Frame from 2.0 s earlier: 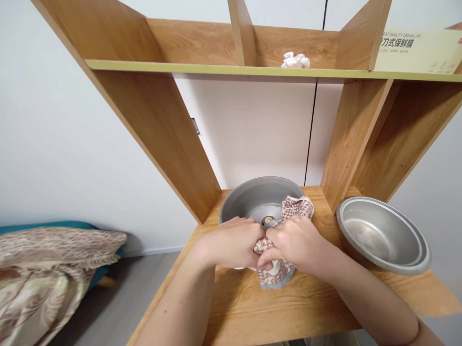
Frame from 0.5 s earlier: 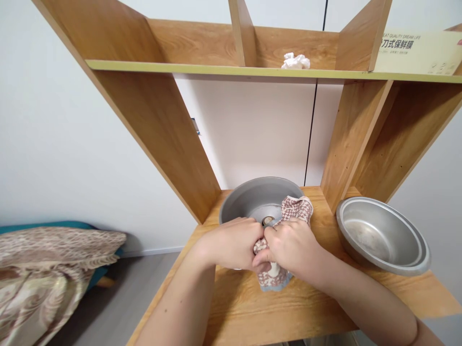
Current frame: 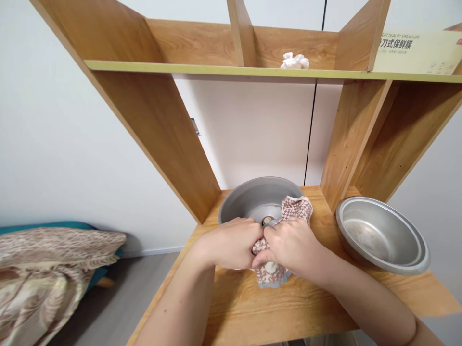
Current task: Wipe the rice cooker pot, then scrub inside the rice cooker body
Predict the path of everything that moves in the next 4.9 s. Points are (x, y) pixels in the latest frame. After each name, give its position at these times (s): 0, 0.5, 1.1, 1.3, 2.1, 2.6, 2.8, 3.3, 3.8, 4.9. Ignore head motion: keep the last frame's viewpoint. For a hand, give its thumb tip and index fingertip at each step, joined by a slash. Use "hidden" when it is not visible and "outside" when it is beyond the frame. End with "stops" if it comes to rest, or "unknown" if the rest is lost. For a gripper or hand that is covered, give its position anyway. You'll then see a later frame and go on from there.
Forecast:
right hand: (245, 266)/(272, 243) (245, 266)/(272, 244) (246, 270)/(273, 243) (250, 271)/(274, 243) (257, 274)/(277, 243) (247, 271)/(273, 242) (244, 269)/(272, 243) (244, 267)/(271, 243) (247, 272)/(274, 242) (247, 266)/(274, 242)

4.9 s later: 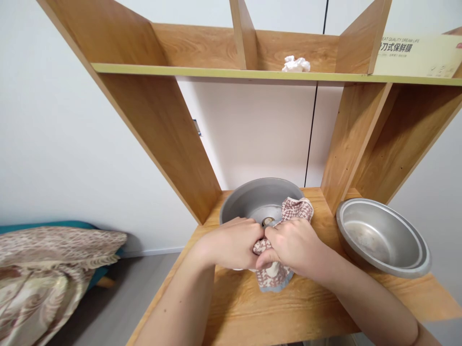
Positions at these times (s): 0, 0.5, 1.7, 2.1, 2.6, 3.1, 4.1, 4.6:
right hand: (248, 267)/(274, 243) (245, 265)/(272, 243) (250, 265)/(274, 243) (249, 268)/(273, 243) (249, 268)/(274, 242) (252, 267)/(275, 243) (251, 270)/(273, 239) (254, 286)/(272, 237)

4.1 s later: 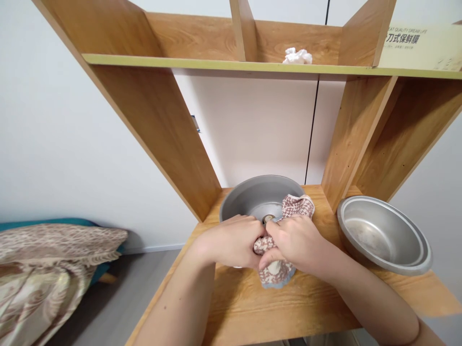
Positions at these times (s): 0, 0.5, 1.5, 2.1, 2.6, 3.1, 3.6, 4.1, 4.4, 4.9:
right hand: (252, 268)/(273, 236) (255, 283)/(272, 234) (254, 271)/(276, 240) (264, 268)/(283, 241) (256, 267)/(278, 242) (262, 266)/(283, 241) (260, 268)/(282, 245) (262, 267)/(283, 241) (257, 267)/(279, 242) (265, 266)/(284, 240)

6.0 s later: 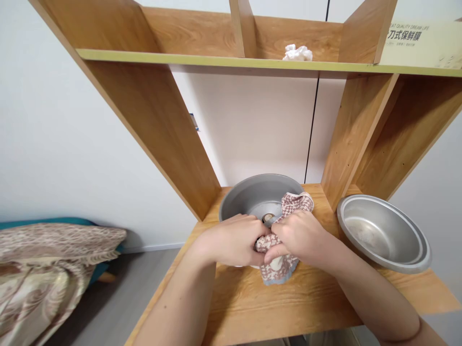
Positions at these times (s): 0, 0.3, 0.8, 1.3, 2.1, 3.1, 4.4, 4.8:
right hand: (259, 266)/(282, 240) (254, 268)/(278, 240) (264, 267)/(285, 239) (252, 267)/(276, 241) (254, 265)/(280, 242) (261, 266)/(285, 242) (255, 269)/(274, 238) (256, 279)/(272, 240)

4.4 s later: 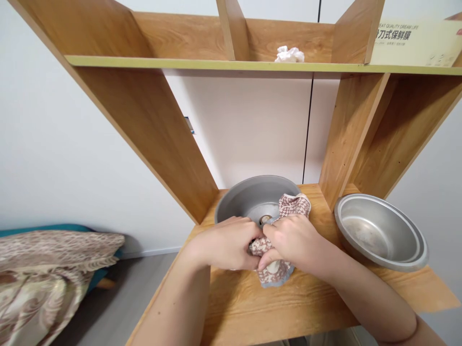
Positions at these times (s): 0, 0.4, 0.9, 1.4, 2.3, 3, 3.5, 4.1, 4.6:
right hand: (252, 272)/(272, 240) (253, 281)/(269, 241) (241, 268)/(267, 244) (259, 263)/(274, 243) (267, 258)/(280, 244) (266, 258)/(280, 244) (253, 262)/(270, 245) (253, 260)/(271, 244) (260, 259)/(275, 245)

